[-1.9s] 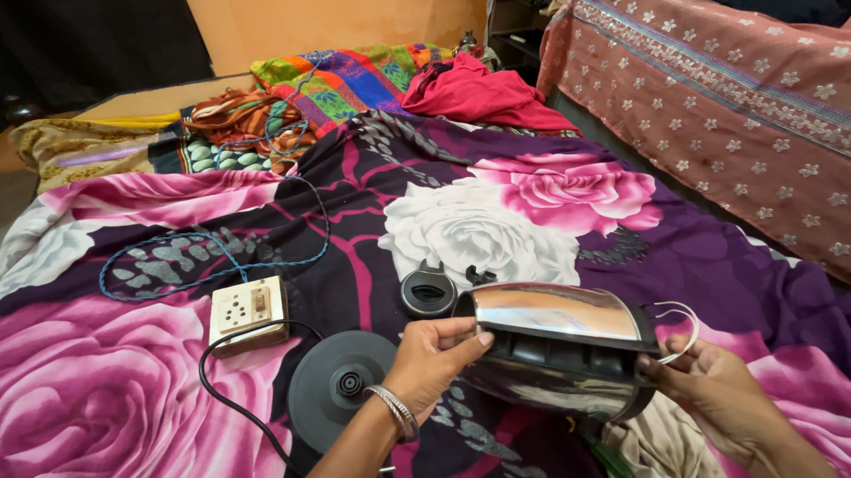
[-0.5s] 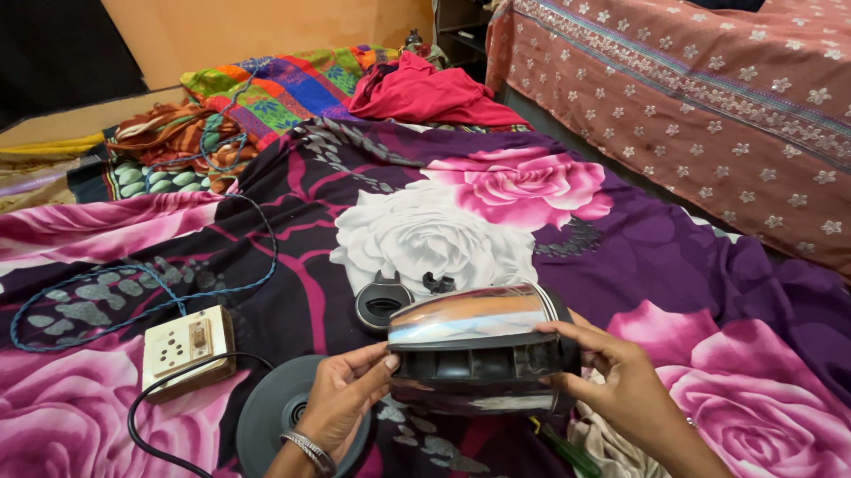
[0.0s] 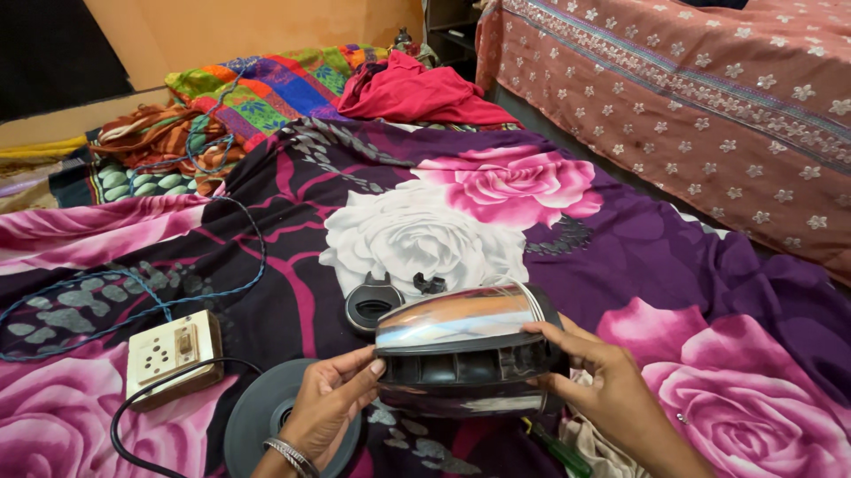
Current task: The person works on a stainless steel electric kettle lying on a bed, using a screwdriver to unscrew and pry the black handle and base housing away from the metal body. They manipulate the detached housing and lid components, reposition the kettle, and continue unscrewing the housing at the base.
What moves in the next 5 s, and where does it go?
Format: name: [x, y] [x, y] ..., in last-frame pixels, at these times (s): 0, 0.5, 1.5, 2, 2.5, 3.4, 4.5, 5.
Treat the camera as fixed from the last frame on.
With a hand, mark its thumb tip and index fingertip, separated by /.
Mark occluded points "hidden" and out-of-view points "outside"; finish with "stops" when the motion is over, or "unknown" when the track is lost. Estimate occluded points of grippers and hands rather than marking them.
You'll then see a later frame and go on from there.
small metal screw: [681, 417] [681, 417] hidden hidden hidden [535, 361] hidden hidden
left hand: [379, 365]/[391, 348] [378, 367]/[391, 350] [498, 364]/[510, 339] [501, 373]/[514, 334] [494, 377]/[500, 351] [485, 366]/[499, 356] stops
right hand: [534, 385]/[528, 326] [532, 386]/[526, 329] [541, 384]/[534, 322] [665, 421]/[655, 411] [666, 430]/[670, 432] [542, 363]/[534, 349] stops

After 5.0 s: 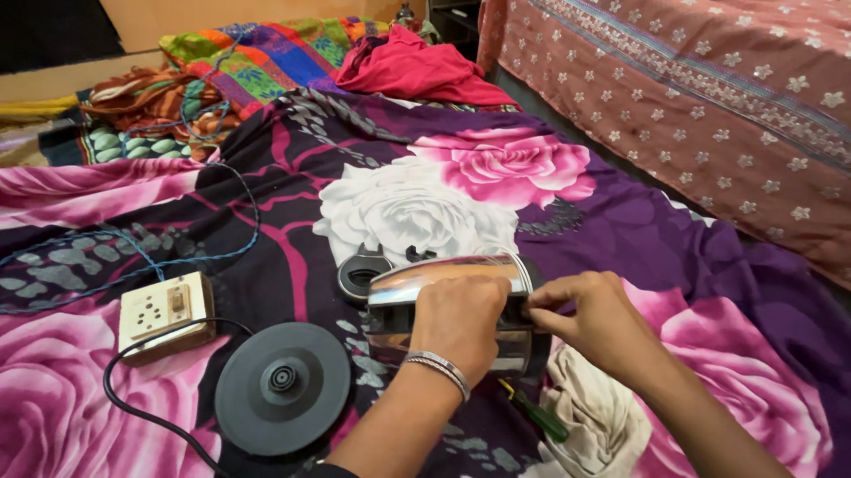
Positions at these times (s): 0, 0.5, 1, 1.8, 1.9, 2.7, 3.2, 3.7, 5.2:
green and yellow screwdriver: [529, 406] [529, 406] [529, 406] [520, 399] [529, 395] [591, 299] [579, 298] [556, 303] hidden
right hand: [534, 315]/[529, 303] [527, 310]/[532, 313] [529, 307]/[530, 311] [525, 414]/[526, 403] [536, 411]/[534, 399] [623, 328]/[598, 293] [608, 323]/[583, 285] [607, 327]/[601, 314] [535, 302]/[561, 312]

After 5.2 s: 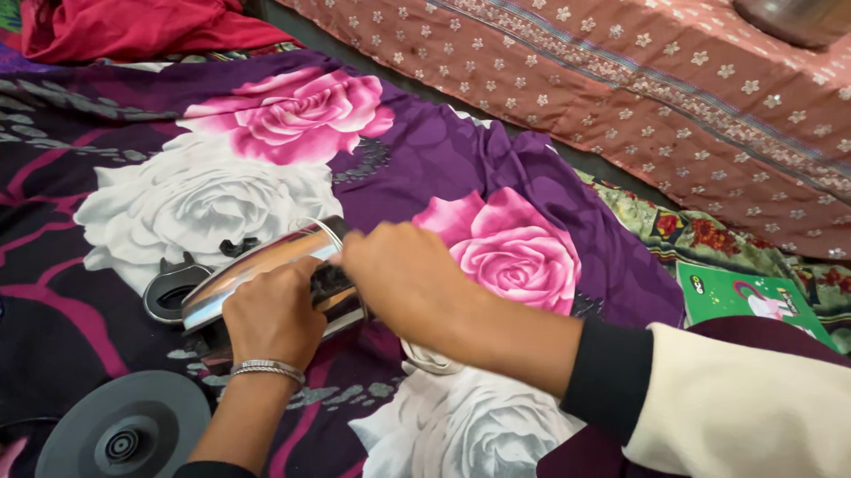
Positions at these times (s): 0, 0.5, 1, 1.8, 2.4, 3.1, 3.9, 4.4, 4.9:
green and yellow screwdriver: hidden [361, 248] [370, 264] [374, 271] [376, 266] hidden hidden hidden [381, 249]
right hand: [342, 263]/[368, 262] [384, 252]/[380, 240] [379, 242]/[412, 276] [370, 256]/[393, 256] [369, 252]/[395, 279] [361, 270]/[393, 277] [349, 261]/[381, 265] [385, 286]/[391, 281] [355, 259]/[385, 224]

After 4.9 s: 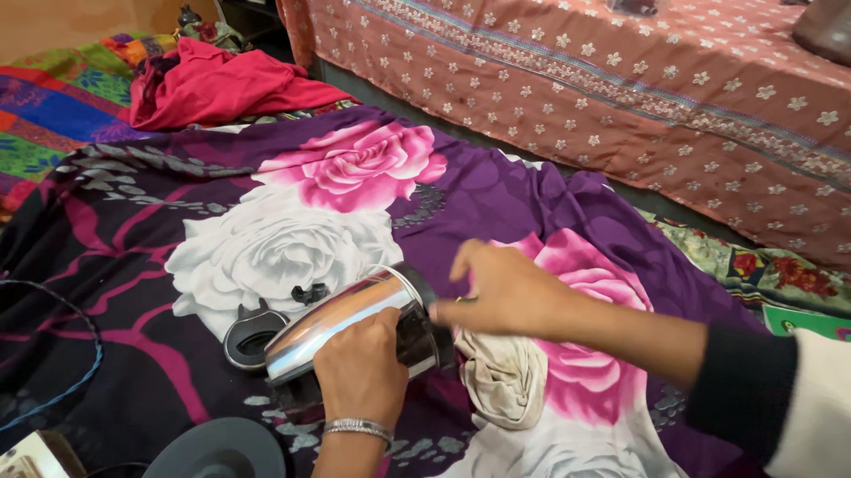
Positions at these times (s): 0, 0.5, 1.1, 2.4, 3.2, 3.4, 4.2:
green and yellow screwdriver: [460, 301] hidden hidden [471, 310] [463, 311] [453, 319] [449, 301]
right hand: [435, 311]/[462, 275] [433, 330]/[445, 327] [451, 322]/[453, 314] [452, 287]/[487, 295] [444, 295]/[474, 308] [455, 328]/[446, 285] [433, 316]/[469, 291]

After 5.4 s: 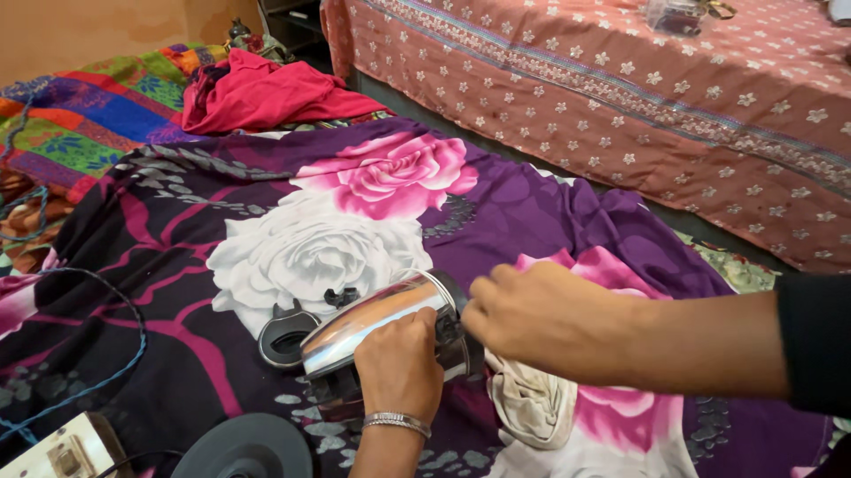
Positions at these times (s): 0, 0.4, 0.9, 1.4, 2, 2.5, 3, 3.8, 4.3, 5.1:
green and yellow screwdriver: hidden [487, 313] [504, 311] [521, 308] [479, 296] [475, 297] [475, 296] [476, 301] [476, 302] [454, 269]
left hand: [420, 343]/[427, 336] [420, 343]/[428, 336] [417, 346]/[425, 333] [416, 337]/[425, 327] [416, 346]/[414, 328] [423, 335]/[415, 291] [428, 342]/[426, 294] [424, 343]/[418, 310] stops
right hand: [514, 335]/[502, 314] [492, 298]/[506, 303] [496, 350]/[507, 324] [526, 297]/[523, 327] [472, 307]/[472, 299] [456, 307]/[458, 299] [456, 306]/[457, 300] [456, 313]/[456, 303] [456, 313]/[456, 303] [437, 286]/[435, 269]

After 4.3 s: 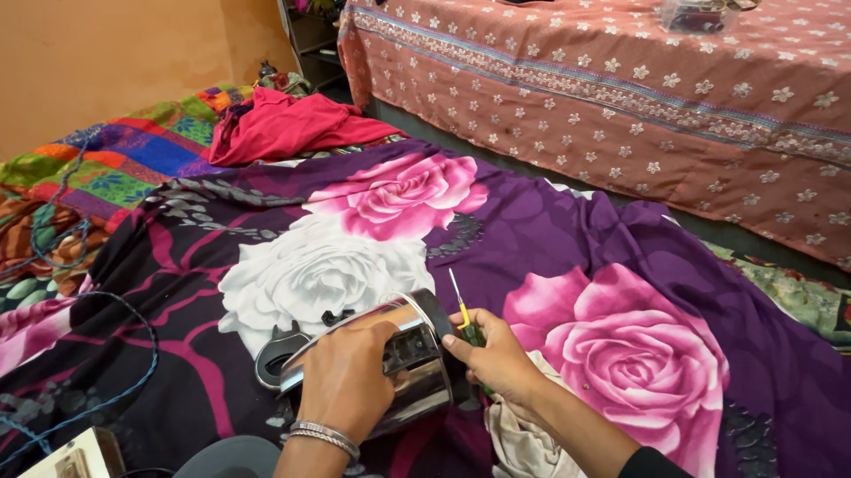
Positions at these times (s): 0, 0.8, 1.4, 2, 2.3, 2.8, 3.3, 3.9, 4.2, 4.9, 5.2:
green and yellow screwdriver: [468, 327] [440, 291] [470, 296] [484, 305] [484, 306] [484, 308] [485, 306] [476, 286] [475, 277] [451, 325] hidden
right hand: [445, 338]/[448, 328] [422, 310]/[422, 292] [437, 297]/[456, 310] [449, 306]/[454, 317] [448, 306]/[453, 317] [449, 308]/[455, 318] [449, 311]/[456, 322] [450, 290]/[471, 305] [517, 280]/[481, 270] [488, 328]/[473, 317] [484, 330]/[478, 319]

